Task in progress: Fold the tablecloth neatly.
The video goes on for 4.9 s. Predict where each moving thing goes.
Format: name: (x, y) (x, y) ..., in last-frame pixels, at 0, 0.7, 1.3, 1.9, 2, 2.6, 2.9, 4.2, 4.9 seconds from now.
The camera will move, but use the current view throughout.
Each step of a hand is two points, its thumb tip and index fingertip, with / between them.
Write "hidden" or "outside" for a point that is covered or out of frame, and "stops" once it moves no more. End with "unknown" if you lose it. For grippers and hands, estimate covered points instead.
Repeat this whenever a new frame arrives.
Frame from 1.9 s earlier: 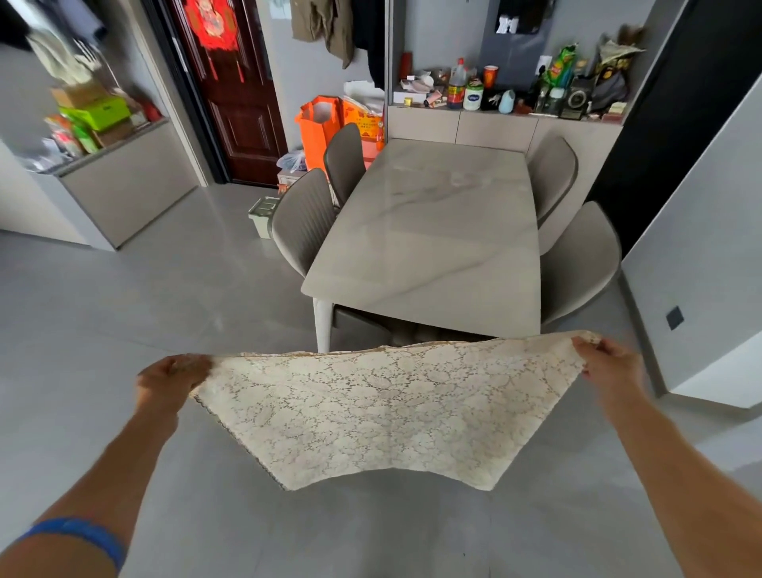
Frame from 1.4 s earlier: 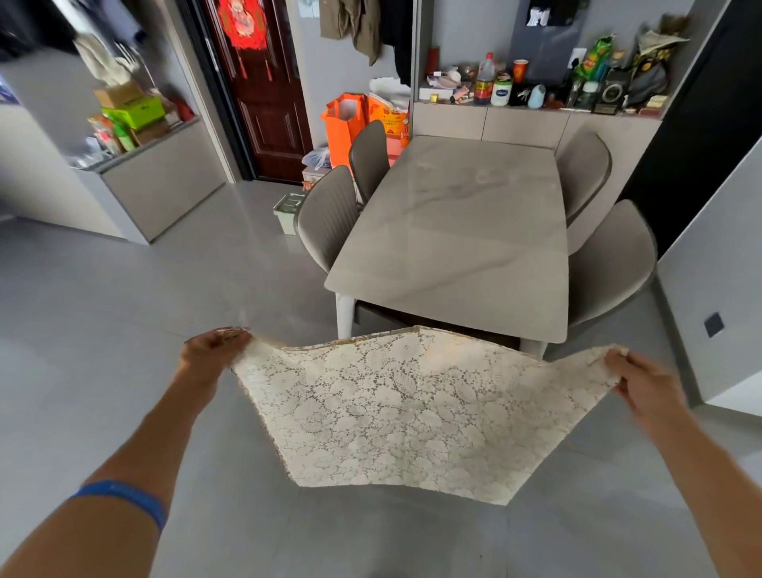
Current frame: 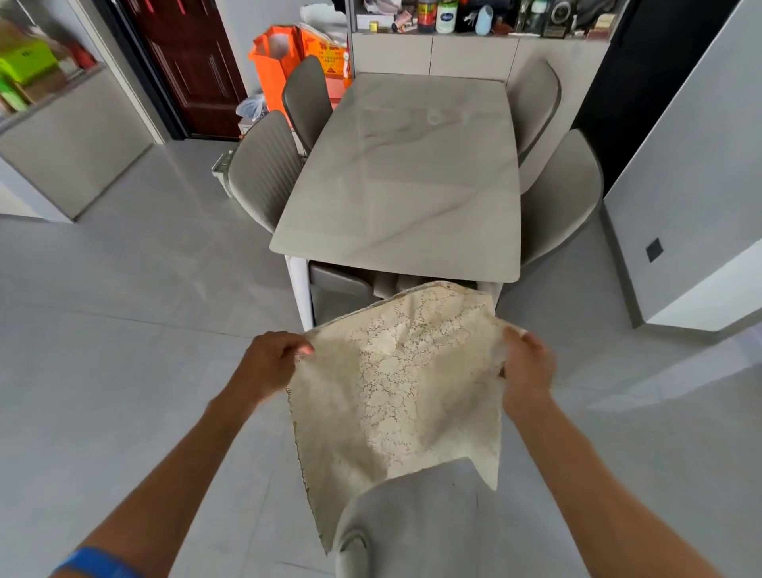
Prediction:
cream lace tablecloth: (395, 387) (380, 425) (409, 420) (400, 387) (391, 390) (370, 388) (380, 368) (426, 309) (459, 282)
left hand: (291, 349)/(312, 354) (409, 380)/(409, 363) (398, 343)/(413, 342) (378, 316)/(396, 300) (373, 314)/(393, 294) (335, 300)/(358, 286) (312, 297)/(332, 290) (340, 260)/(343, 242) (357, 248)/(356, 249)
right hand: (502, 330)/(502, 341) (402, 366)/(379, 360) (417, 387)/(428, 363) (440, 408)/(462, 358) (428, 418)/(442, 371) (442, 424)/(454, 385) (495, 362)/(494, 357) (551, 286)/(543, 275) (567, 204)/(556, 225)

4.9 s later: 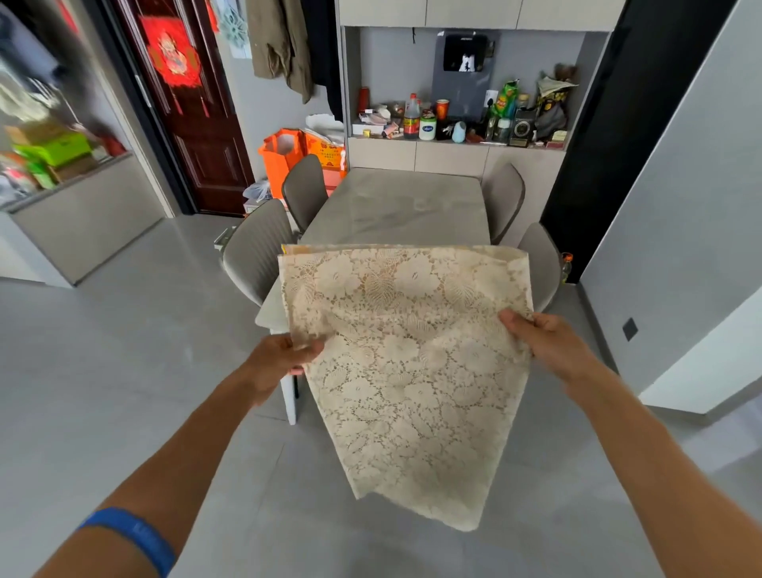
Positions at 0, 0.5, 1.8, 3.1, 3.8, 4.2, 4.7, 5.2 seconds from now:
cream lace tablecloth: (411, 369) (352, 332) (388, 197) (382, 262) (382, 263) (381, 262) (381, 260) (376, 264)
left hand: (321, 335)/(322, 335) (319, 280)/(311, 245) (339, 232)/(341, 224) (350, 249)/(345, 246) (353, 253)/(351, 256) (349, 260)/(348, 262) (344, 273)/(343, 275) (350, 272)/(343, 275)
right hand: (500, 303)/(493, 321) (437, 301)/(452, 271) (437, 239)/(432, 224) (413, 260)/(416, 255) (415, 260)/(426, 256) (414, 269)/(419, 262) (380, 297)/(386, 291) (363, 298)/(373, 307)

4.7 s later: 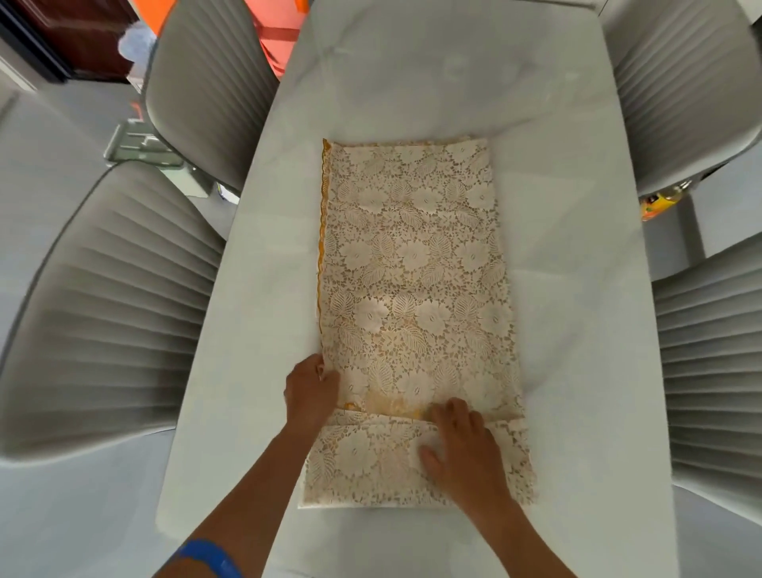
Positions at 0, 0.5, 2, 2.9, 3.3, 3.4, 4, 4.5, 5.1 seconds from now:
cream lace tablecloth: (417, 322) (412, 365) (441, 382) (465, 392) (412, 408) (384, 368) (338, 367) (342, 368) (436, 359)
left hand: (335, 372)/(332, 372) (348, 371)/(332, 365) (293, 428)/(275, 379) (500, 493)/(466, 413) (405, 417)/(422, 452) (326, 398)/(352, 444) (262, 426)/(266, 428) (238, 422)/(229, 418) (379, 397)/(376, 405)
right hand: (426, 451)/(434, 418) outside/(426, 566) (607, 442)/(601, 435) (669, 473)/(659, 483) (440, 422)/(438, 416) (348, 420)/(355, 403) (351, 446)/(349, 444) (405, 448)/(411, 450) (481, 391)/(480, 366)

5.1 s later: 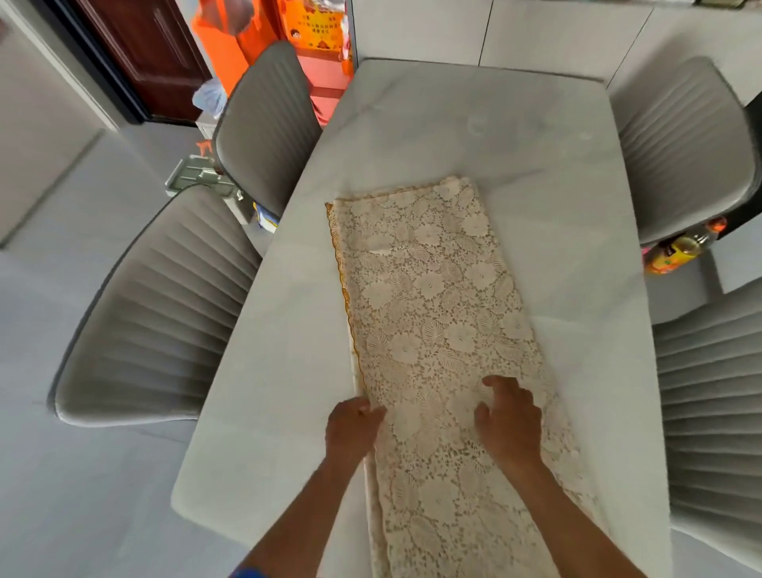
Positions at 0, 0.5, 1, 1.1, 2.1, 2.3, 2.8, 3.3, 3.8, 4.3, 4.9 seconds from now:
cream lace tablecloth: (438, 369) (436, 314) (427, 295) (427, 292) (429, 279) (432, 275) (429, 274) (419, 272) (425, 281) (428, 278) (421, 289)
left hand: (383, 399)/(380, 407) (359, 254)/(350, 269) (350, 246)/(342, 241) (354, 239)/(347, 230) (344, 239)/(353, 230) (344, 235)/(354, 225) (339, 237)/(339, 225) (335, 225)/(339, 223) (349, 201)/(342, 185) (350, 198)/(349, 202) (346, 198)/(345, 188)
right hand: (478, 403)/(479, 381) (418, 350)/(417, 338) (410, 324)/(411, 308) (410, 318)/(416, 301) (351, 222)/(362, 228) (354, 224)/(360, 231) (357, 229)/(361, 232) (348, 225)/(349, 235) (440, 194)/(439, 183) (453, 180)/(458, 180) (398, 262)/(411, 243)

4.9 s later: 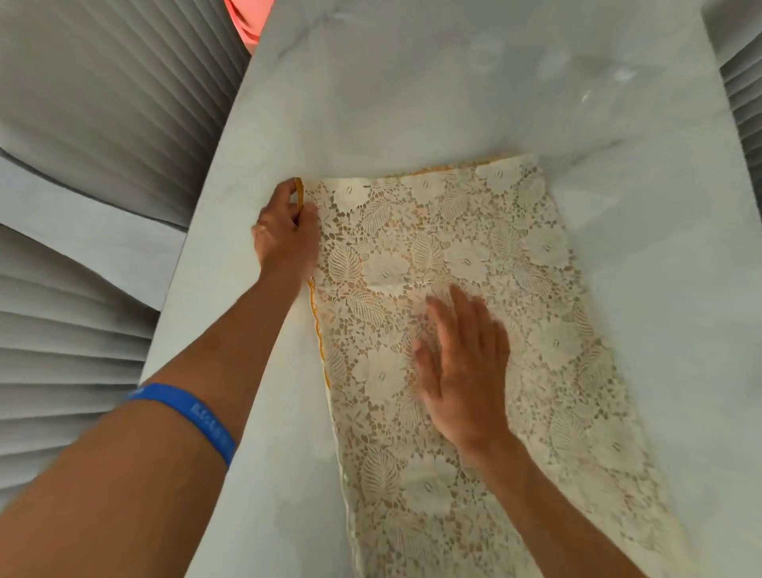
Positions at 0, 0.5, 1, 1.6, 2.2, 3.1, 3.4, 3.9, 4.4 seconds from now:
cream lace tablecloth: (464, 387) (495, 501) outside outside outside outside outside outside outside
left hand: (309, 205)/(306, 183) outside/(377, 525) outside outside outside outside outside outside outside
right hand: (419, 339)/(438, 296) (450, 428)/(465, 371) outside outside outside outside outside outside outside

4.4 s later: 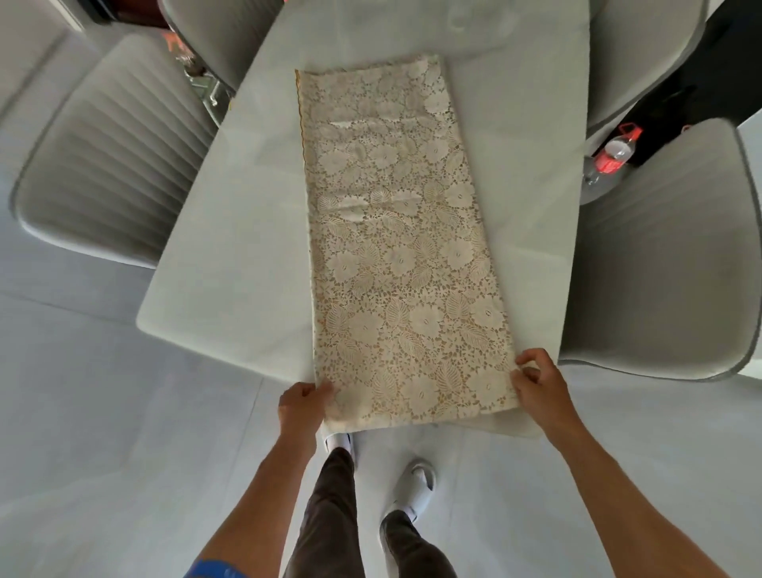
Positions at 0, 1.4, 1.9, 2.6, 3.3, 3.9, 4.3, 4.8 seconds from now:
cream lace tablecloth: (399, 244) (386, 208) (388, 209) (387, 212) (386, 215) (393, 256) (391, 226) (392, 231)
left hand: (327, 383)/(325, 393) (305, 314)/(294, 312) (303, 324)/(295, 328) (305, 315)/(295, 326) (340, 298)/(323, 268) (301, 352)/(286, 337) (279, 232)/(293, 262) (307, 298)/(299, 302)
right hand: (512, 371)/(512, 366) (476, 255)/(475, 270) (474, 255)/(475, 272) (477, 266)/(475, 268) (451, 304)/(467, 278) (498, 359)/(495, 342) (511, 271)/(496, 269) (477, 275)/(487, 284)

